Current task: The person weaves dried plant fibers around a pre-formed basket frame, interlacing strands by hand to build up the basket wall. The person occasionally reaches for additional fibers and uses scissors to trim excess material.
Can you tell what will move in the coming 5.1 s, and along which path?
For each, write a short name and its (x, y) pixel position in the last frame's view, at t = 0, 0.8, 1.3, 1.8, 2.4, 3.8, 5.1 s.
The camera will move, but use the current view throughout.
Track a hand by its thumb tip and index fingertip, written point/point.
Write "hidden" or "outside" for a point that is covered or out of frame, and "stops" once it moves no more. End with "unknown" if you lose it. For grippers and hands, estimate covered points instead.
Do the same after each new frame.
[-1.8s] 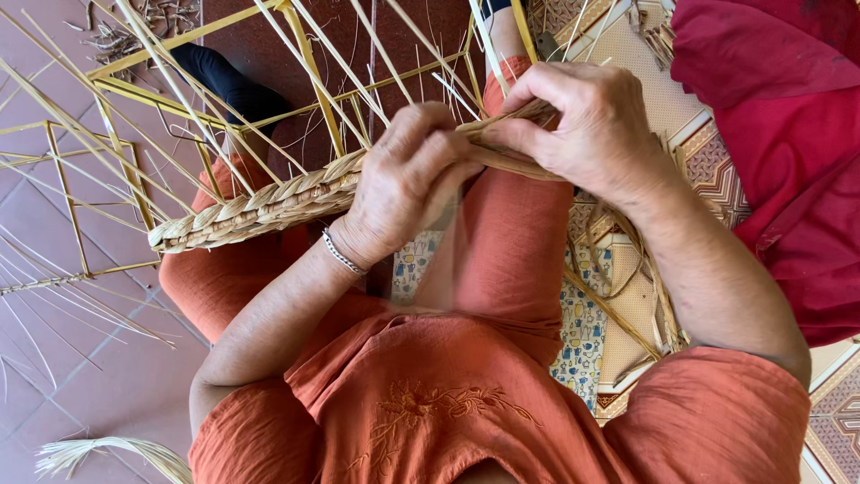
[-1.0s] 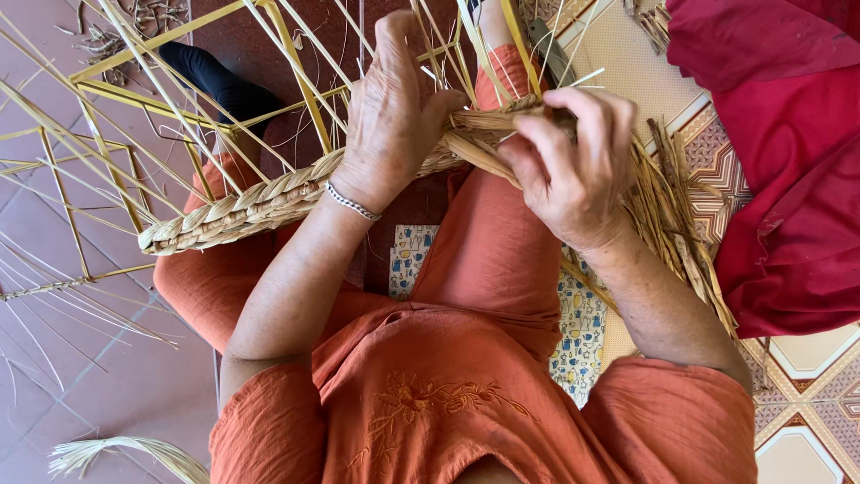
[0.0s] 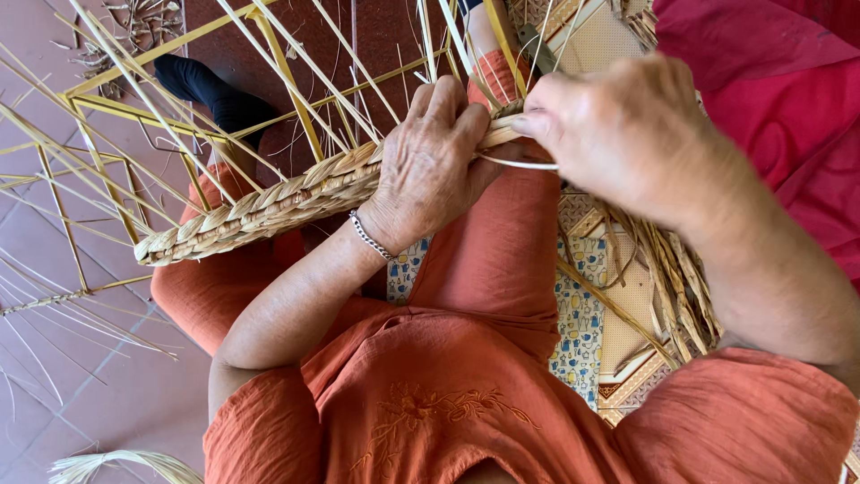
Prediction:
yellow basket frame with woven rim: (296, 141) (303, 142) (303, 142) (302, 141) (305, 136) (341, 117) (340, 110)
left hand: (500, 157)/(470, 129) (453, 93)/(446, 87) (449, 73)/(452, 52) (468, 105)/(466, 89) (496, 132)/(491, 109) (464, 121)/(457, 116) (480, 158)/(482, 149)
right hand: (522, 120)/(536, 112) (512, 142)/(534, 146) (504, 168)/(531, 143) (515, 173)/(515, 146) (529, 86)/(557, 78) (499, 186)/(484, 194) (668, 141)/(669, 147)

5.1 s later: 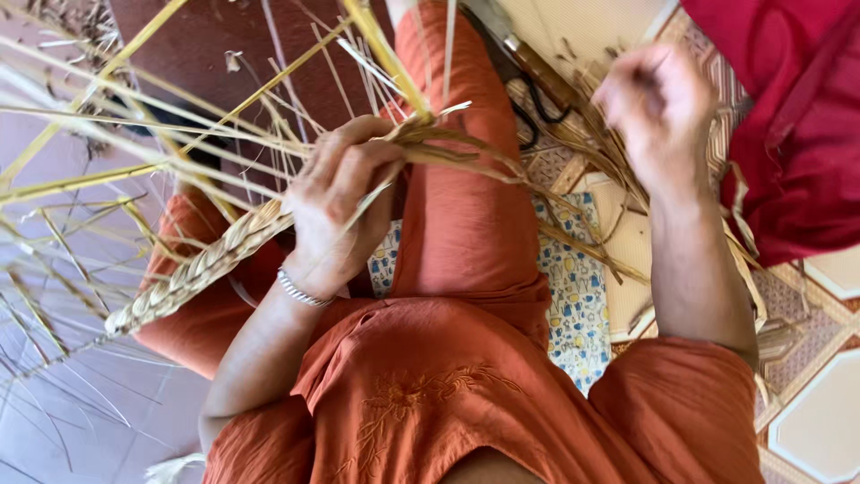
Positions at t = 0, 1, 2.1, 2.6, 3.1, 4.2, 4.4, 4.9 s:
yellow basket frame with woven rim: (215, 155) (217, 155) (294, 130) (300, 133) (312, 132) (303, 143) (303, 139) (316, 139)
long straight pale fiber strand: hidden hidden (649, 77) (675, 93) (700, 108) (701, 118) stops
thin tan fiber strand: hidden hidden hidden hidden hidden hidden (605, 141) (643, 157)
left hand: (393, 159)/(387, 153) (381, 105)/(370, 109) (382, 127)/(374, 130) (387, 119)/(383, 124) (385, 118)/(380, 125) (380, 119)/(374, 128) (380, 115)/(372, 127) (368, 123)/(371, 119)
right hand: (614, 79)/(617, 85) (558, 150)/(568, 118) (581, 77)/(589, 70) unknown

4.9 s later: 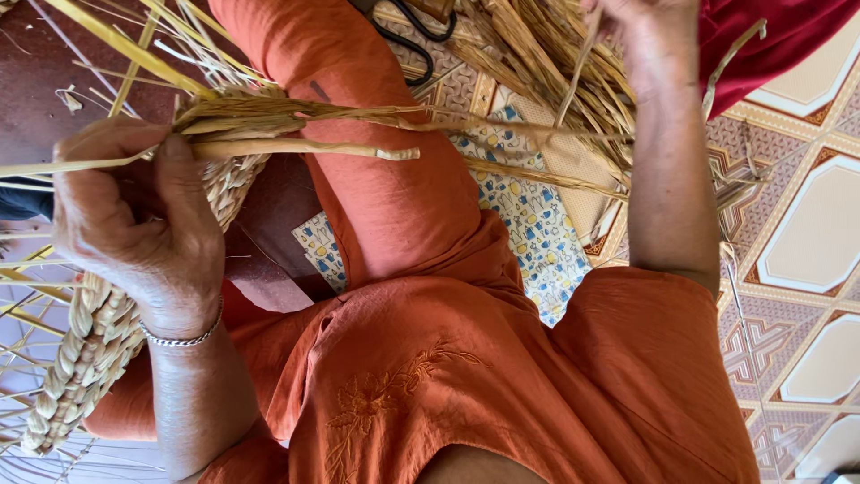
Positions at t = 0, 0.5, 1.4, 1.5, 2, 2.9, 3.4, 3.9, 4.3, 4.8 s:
yellow basket frame with woven rim: (94, 195) (132, 172) (134, 184) (128, 189) (6, 272) (4, 280) (20, 267) (17, 274) (1, 281) (35, 257)
thin tan fiber strand: (557, 60) (612, 69) (612, 69) (612, 69) hidden hidden hidden hidden hidden hidden
left hand: (167, 147)/(160, 143) (172, 148)/(163, 130) (189, 150)/(184, 140) (186, 144)/(182, 141) (217, 150)/(206, 161) (183, 107)/(22, 63) (199, 106)/(185, 94) (211, 108)/(199, 106) (225, 117)/(220, 119) (191, 87)/(147, 93)

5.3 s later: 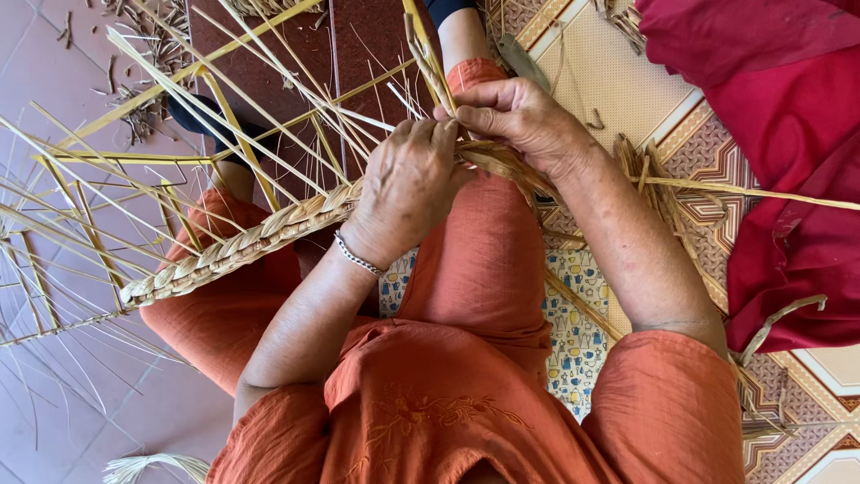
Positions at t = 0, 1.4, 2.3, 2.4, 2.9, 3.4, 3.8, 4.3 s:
yellow basket frame with woven rim: (262, 151) (260, 183) (263, 162) (257, 161) (256, 171) (242, 168) (249, 155) (270, 145)
left hand: (471, 167)/(444, 132) (426, 95)/(411, 125) (166, 246)/(140, 250) (171, 243)/(150, 248) (198, 214)/(186, 212) (197, 219)/(181, 220) (199, 215)/(189, 218) (217, 225)/(206, 225)
right hand: (466, 115)/(454, 108) (493, 134)/(483, 144) (375, 94)/(372, 66) (373, 86)/(371, 52) (260, 236)/(257, 223) (267, 195)/(279, 188) (285, 115)/(283, 103) (305, 126)/(289, 126)

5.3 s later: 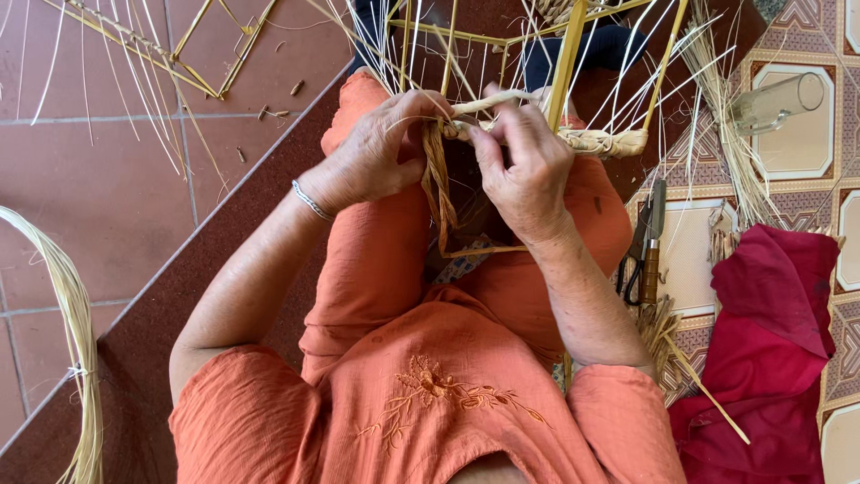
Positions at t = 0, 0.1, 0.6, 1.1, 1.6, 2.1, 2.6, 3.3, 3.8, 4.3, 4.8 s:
yellow basket frame with woven rim: (517, 83) (514, 82) (521, 84) (530, 80) (543, 86) (539, 84) stops
left hand: (419, 155)/(445, 111) (428, 156)/(444, 112) (443, 144)/(437, 95) (435, 122)/(440, 100) (459, 127)/(466, 112) (457, 117)/(456, 102) (454, 133)/(464, 114) (429, 140)/(448, 119) (443, 118)/(443, 111) (451, 108)/(454, 99) (443, 111)/(446, 100)
right hand: (478, 127)/(496, 105) (482, 124)/(508, 94) (453, 142)/(455, 114) (477, 113)/(474, 115) (488, 130)/(499, 113) (460, 121)/(467, 118) (483, 111)/(484, 115) (461, 122)/(474, 123) (464, 127)/(475, 125) (459, 133)/(470, 130) (480, 121)/(482, 120)

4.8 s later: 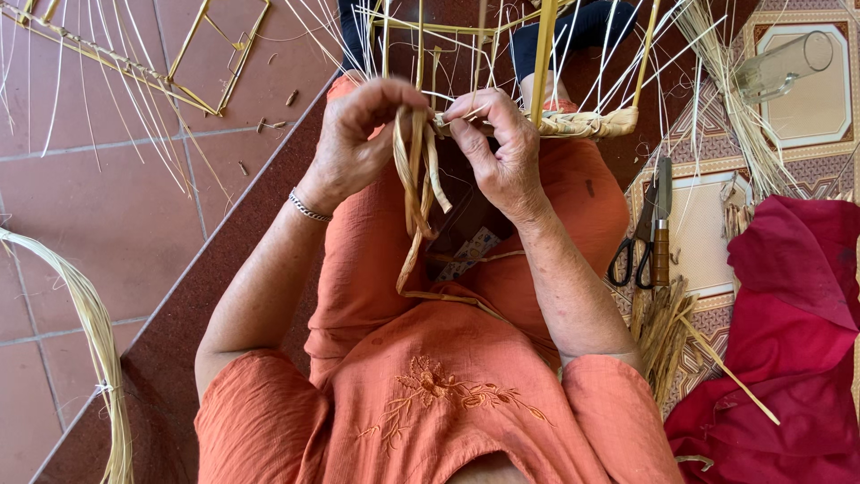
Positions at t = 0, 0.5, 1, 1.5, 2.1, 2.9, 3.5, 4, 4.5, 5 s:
yellow basket frame with woven rim: (505, 70) (506, 69) (492, 49) (548, 75) (537, 61) (491, 72) (500, 71) (502, 59) (502, 54) (508, 51)
thick tan fiber strand: hidden hidden hidden (668, 351) (617, 257) (469, 131) (469, 137) (509, 163) (486, 150) (478, 152)
left hand: (413, 113)/(414, 103) (414, 148)/(431, 114) (406, 125)/(423, 95) (431, 128)/(448, 107) (415, 94)/(427, 84) (424, 108)/(430, 91) (422, 105)/(427, 106) (416, 112)/(419, 65) (410, 104)/(434, 75) (432, 126)/(459, 78)
right hand: (451, 119)/(454, 118) (455, 116)/(456, 115) (580, 179)/(577, 175) (670, 292)/(677, 294) (604, 224)/(604, 205) (450, 116)/(451, 122) (458, 147)/(444, 129) (419, 199)/(446, 161) (470, 121)/(464, 100) (465, 87)/(475, 77)

